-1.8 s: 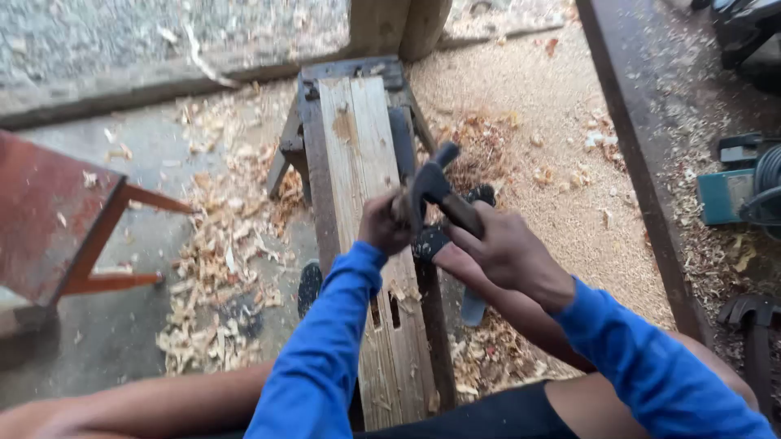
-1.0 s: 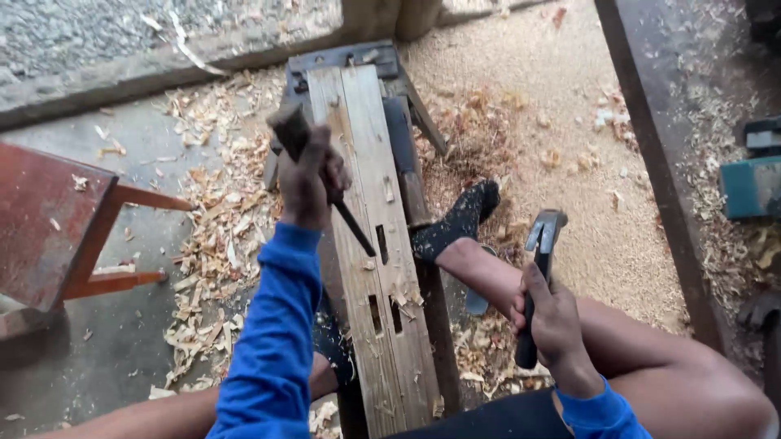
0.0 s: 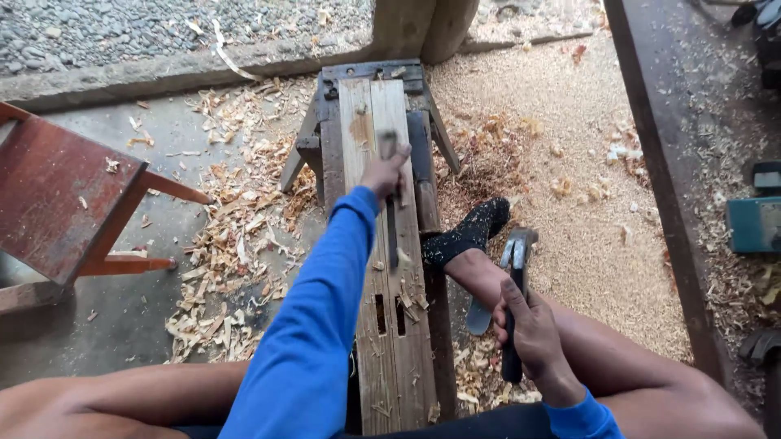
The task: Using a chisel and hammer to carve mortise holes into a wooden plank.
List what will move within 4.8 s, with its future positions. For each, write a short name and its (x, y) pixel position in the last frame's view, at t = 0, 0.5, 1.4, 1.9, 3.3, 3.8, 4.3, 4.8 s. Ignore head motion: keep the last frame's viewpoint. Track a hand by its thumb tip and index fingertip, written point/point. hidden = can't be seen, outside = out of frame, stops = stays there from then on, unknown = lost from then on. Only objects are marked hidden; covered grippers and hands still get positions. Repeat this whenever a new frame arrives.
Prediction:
wood-handled chisel: (390, 195) (379, 191) (368, 183) (386, 217) (395, 295) (395, 300) (400, 320) (396, 313)
claw hammer: (516, 296) (516, 298) (495, 293) (494, 291) (489, 295) (498, 301) (495, 301) (492, 303)
left hand: (408, 144)/(398, 163) (416, 196)/(406, 191) (396, 176)/(389, 183) (405, 200)/(397, 200) (419, 317)/(416, 302) (397, 321)/(412, 323) (409, 348)/(418, 347) (420, 335)/(413, 324)
right hand: (509, 285)/(503, 308) (512, 282)/(505, 304) (490, 280)/(485, 303) (488, 275)/(483, 300) (475, 292)/(472, 314) (488, 294)/(480, 308) (480, 297)/(478, 317) (479, 303)/(476, 317)

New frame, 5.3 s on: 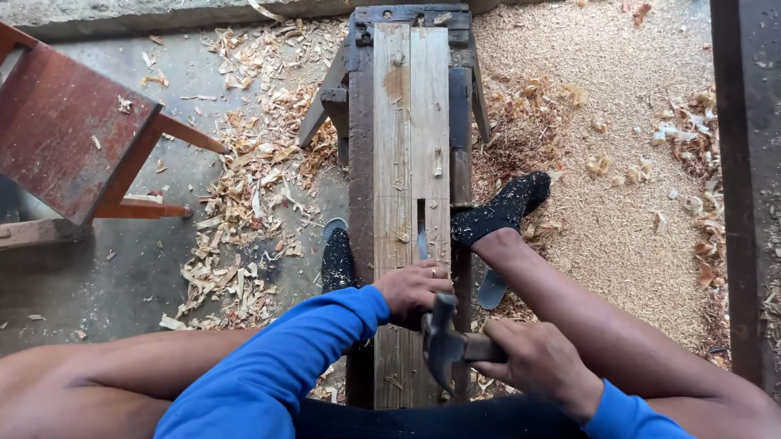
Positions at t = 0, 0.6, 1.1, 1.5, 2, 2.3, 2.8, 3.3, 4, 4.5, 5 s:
wood-handled chisel: (425, 280) (429, 295) (427, 281) (428, 285) (416, 160) (422, 287) (424, 297) (426, 296) (427, 289) (425, 282) (422, 205)
claw hammer: (473, 348) (493, 412) (454, 360) (459, 416) (466, 349) (464, 376) (504, 402) (454, 392) (465, 355) (451, 354) (445, 375)
left hand: (436, 314)/(454, 311) (425, 317)/(451, 311) (431, 300)/(447, 299) (432, 297)/(446, 299) (433, 175)/(420, 153) (412, 294)/(440, 284) (410, 310)/(440, 298) (424, 306)/(441, 299) (422, 305)/(444, 296) (425, 300)/(450, 292) (451, 211)/(436, 210)
right hand: (481, 382)/(491, 353) (474, 377)/(482, 367) (480, 368)/(478, 351) (469, 396)/(474, 374) (470, 370)/(492, 350) (466, 389)/(486, 368) (480, 419)/(480, 408) (473, 392)/(474, 372) (478, 389)/(484, 362) (465, 377)/(478, 347) (453, 390)/(475, 366)

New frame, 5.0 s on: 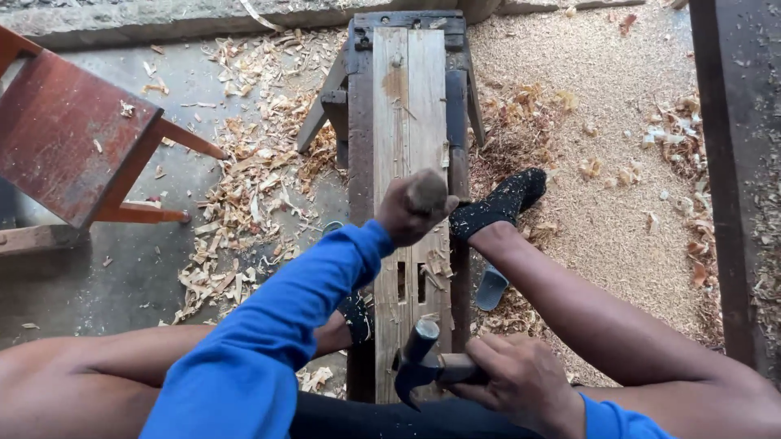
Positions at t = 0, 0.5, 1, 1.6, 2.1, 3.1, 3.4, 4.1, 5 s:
wood-handled chisel: (423, 204) (430, 285) (430, 281) (425, 293) (426, 288) (371, 113) (420, 133) (405, 152) (433, 200)
claw hammer: (449, 368) (467, 407) (489, 346) (459, 407) (455, 362) (485, 329) (509, 311) (532, 282) (479, 171)
left hand: (452, 209)/(438, 209) (439, 310)/(458, 311) (438, 307)/(456, 306) (439, 325)/(442, 314) (435, 315)/(441, 307) (367, 73)/(370, 90) (467, 123)/(440, 133) (433, 131)/(419, 145) (465, 198)/(457, 197)
right hand: (457, 383)/(478, 358) (489, 381)/(486, 364) (495, 368)/(508, 340) (472, 393)/(472, 367) (468, 371)/(479, 349) (479, 355)/(500, 343) (494, 328)/(497, 320) (512, 296)/(517, 296) (478, 194)/(500, 195)

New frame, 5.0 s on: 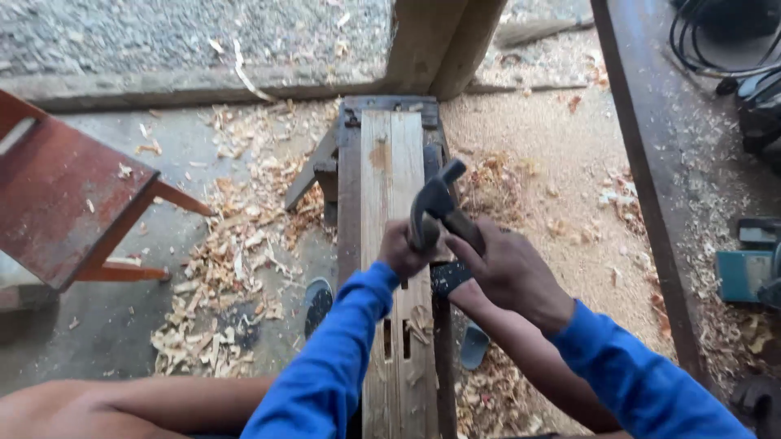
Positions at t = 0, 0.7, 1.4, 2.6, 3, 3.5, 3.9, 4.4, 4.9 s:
wood-handled chisel: (412, 244) (416, 225) (407, 191) (412, 216) (408, 225) (388, 174) (406, 185) (400, 197) (400, 203)
claw hammer: (454, 219) (531, 337) (518, 330) (516, 322) (515, 320) (509, 326) (498, 322) (502, 264) (475, 153)
left hand: (441, 242)/(434, 241) (437, 202)/(424, 219) (443, 176)/(425, 189) (427, 237)/(407, 222) (410, 227)/(412, 222) (409, 140)/(402, 149) (437, 162)/(427, 155) (428, 180)/(416, 173) (421, 190)/(411, 185)
right hand: (454, 241)/(474, 241) (534, 317)/(514, 339) (525, 307)/(505, 331) (525, 296)/(504, 319) (522, 295)/(504, 318) (514, 304)/(498, 328) (502, 303)/(487, 324) (503, 271)/(492, 284) (440, 179)/(455, 174)

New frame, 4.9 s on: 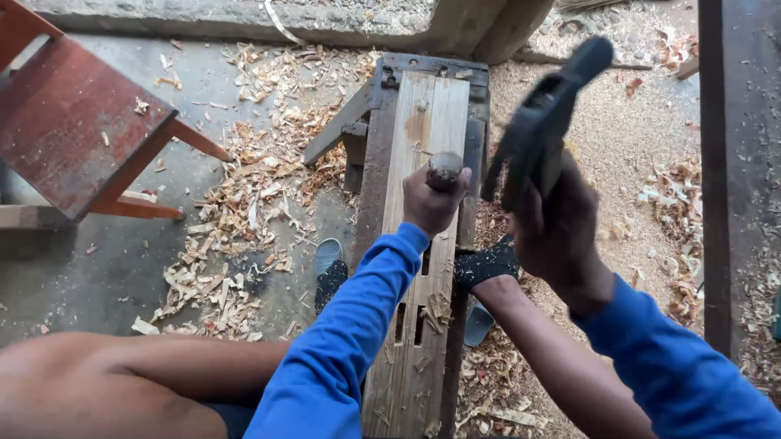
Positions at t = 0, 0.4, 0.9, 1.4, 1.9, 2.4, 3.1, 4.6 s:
wood-handled chisel: (439, 189) (442, 174) (451, 179) (383, 236) (377, 220) (367, 233) (524, 333) (468, 312)
claw hammer: (545, 152) (545, 285) (535, 339) (539, 341) (528, 342) (529, 338) (548, 334) (504, 293)
left hand: (464, 177)/(454, 170) (473, 154)/(463, 153) (494, 158)/(471, 183) (425, 261)/(422, 244) (418, 281)/(419, 251) (411, 273)/(423, 249) (503, 436)/outside (430, 341)/(508, 268)
right hand: (502, 178)/(516, 171) (533, 294)/(522, 301) (539, 323)/(519, 340) (536, 322)/(520, 341) (526, 325)/(511, 344) (526, 322)/(512, 345) (537, 339)/(516, 328) (489, 285)/(480, 290)

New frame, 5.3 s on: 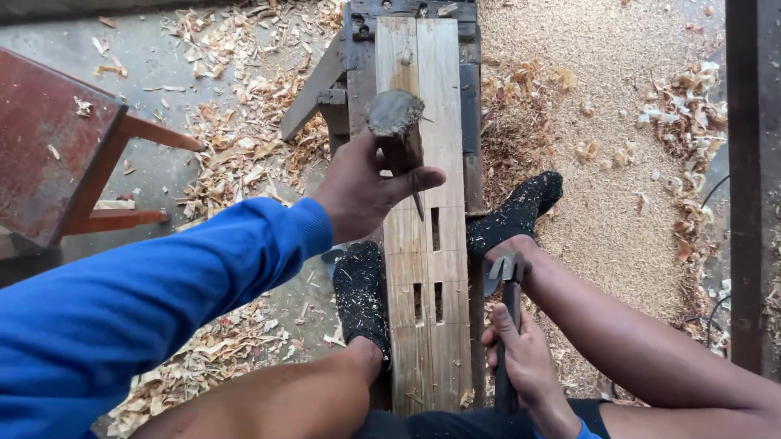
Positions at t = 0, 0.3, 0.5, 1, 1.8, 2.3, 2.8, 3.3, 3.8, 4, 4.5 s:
wood-handled chisel: (404, 149) (397, 157) (399, 153) (432, 218) (428, 273) (430, 272) (434, 267) (427, 183) (429, 166) (434, 171) (428, 285)
claw hammer: (508, 323) (494, 318) (487, 316) (488, 307) (485, 304) (483, 302) (485, 301) (572, 208) (511, 162) (755, 134) (578, 258)
left hand: (437, 182)/(408, 162) (423, 183)/(409, 157) (423, 182)/(418, 144) (428, 245)/(458, 215) (438, 303)/(458, 295) (441, 303)/(461, 292) (445, 291)/(464, 279) (448, 204)/(451, 174) (461, 176)/(452, 173) (463, 182)/(453, 180) (430, 327)/(433, 323)
right hand: (500, 306)/(492, 322) (478, 308)/(476, 320) (471, 312)/(472, 323) (472, 306)/(471, 312) (474, 315)/(472, 309) (472, 316)/(469, 303) (473, 316)/(469, 303) (559, 243)/(546, 223) (497, 205)/(527, 199) (575, 198)/(583, 166) (573, 258)/(556, 264)

